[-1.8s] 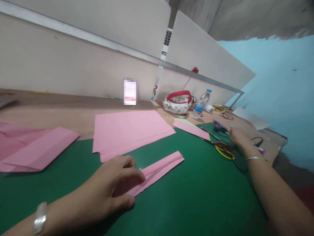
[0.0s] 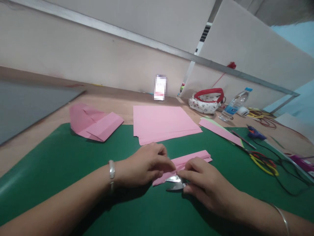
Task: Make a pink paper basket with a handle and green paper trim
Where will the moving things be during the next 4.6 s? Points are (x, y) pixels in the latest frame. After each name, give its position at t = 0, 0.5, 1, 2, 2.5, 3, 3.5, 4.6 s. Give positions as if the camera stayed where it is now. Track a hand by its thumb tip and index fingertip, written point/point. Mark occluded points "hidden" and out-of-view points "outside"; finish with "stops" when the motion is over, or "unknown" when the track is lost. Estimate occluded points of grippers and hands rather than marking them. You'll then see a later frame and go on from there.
pink-handled thread snips: (177, 184) (172, 187) (174, 185) (167, 183) (164, 182) (164, 181) (165, 182) (219, 141)
left hand: (160, 171)/(175, 174) (159, 171)/(174, 173) (160, 171)/(174, 173) (160, 169)/(170, 170) (160, 168)/(170, 169) (161, 168)/(171, 169) (160, 169)/(171, 168) (164, 167)/(175, 167)
right hand: (186, 185)/(179, 183) (178, 189)/(171, 186) (182, 189)/(173, 186) (174, 185)/(166, 182) (169, 184)/(165, 182) (169, 185)/(166, 184) (168, 183)/(167, 184) (198, 157)/(197, 162)

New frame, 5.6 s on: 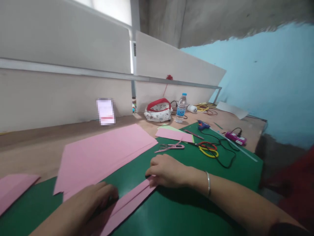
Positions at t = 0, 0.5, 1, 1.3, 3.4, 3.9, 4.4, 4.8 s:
folded pink paper strip: (129, 203) (127, 208) (130, 205) (143, 194) hidden hidden (118, 205) (122, 203)
blue hot glue gun: (203, 125) (203, 125) (203, 125) (203, 125) hidden (214, 100) (178, 126) (170, 165)
right hand: (150, 184)/(148, 179) (153, 180)/(153, 184) (156, 182)/(155, 181) (154, 187)/(152, 190) unknown

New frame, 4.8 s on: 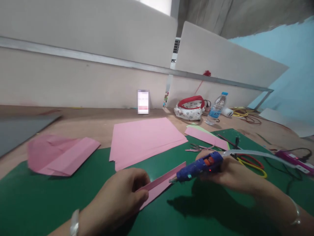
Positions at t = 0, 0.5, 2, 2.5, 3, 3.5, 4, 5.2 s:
folded pink paper strip: (158, 187) (162, 187) (165, 192) (166, 191) (166, 191) (162, 203) (162, 203) hidden
blue hot glue gun: (201, 167) (203, 170) (195, 160) (195, 157) (191, 173) (191, 169) (187, 166) outside
left hand: (142, 193)/(146, 195) (147, 199)/(153, 202) (157, 208)/(170, 199) (156, 208)/(171, 195) (158, 204)/(170, 197) (156, 234)/(167, 192) outside/(164, 199) unknown
right hand: (202, 178)/(196, 168) (207, 171)/(205, 172) (204, 163)/(197, 161) (205, 161)/(198, 158) (205, 179)/(198, 177) (201, 172)/(196, 173) (200, 174)/(193, 174) outside

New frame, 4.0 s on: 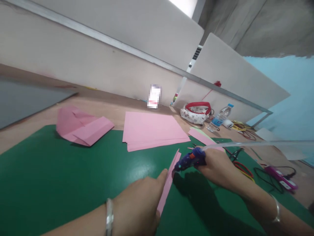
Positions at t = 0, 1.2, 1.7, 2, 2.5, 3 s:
blue hot glue gun: (192, 159) (194, 216) (196, 178) (195, 166) (193, 189) (194, 198)
right hand: (202, 168)/(195, 167) (211, 223)/(202, 216) (208, 182)/(202, 181) (206, 170)/(198, 166) (209, 200)/(200, 199) (207, 199)/(201, 199)

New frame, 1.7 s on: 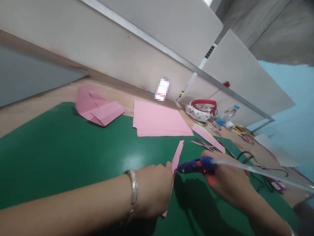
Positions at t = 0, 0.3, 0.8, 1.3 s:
blue hot glue gun: (199, 166) (198, 156) (196, 174) (196, 181)
right hand: (209, 170)/(204, 169) (208, 160)/(201, 157) (209, 184)/(202, 182) (208, 183)/(203, 182)

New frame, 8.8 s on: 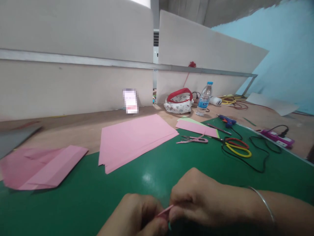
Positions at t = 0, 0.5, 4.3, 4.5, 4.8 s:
folded pink paper strip: (166, 210) (165, 196) hidden (141, 168) (142, 168)
blue hot glue gun: (227, 121) (227, 121) (191, 128) (182, 146) (189, 151)
right hand: (166, 217)/(181, 221) (183, 176)/(188, 184) (188, 146)/(187, 137) (184, 166)/(184, 154) (184, 163)/(180, 151)

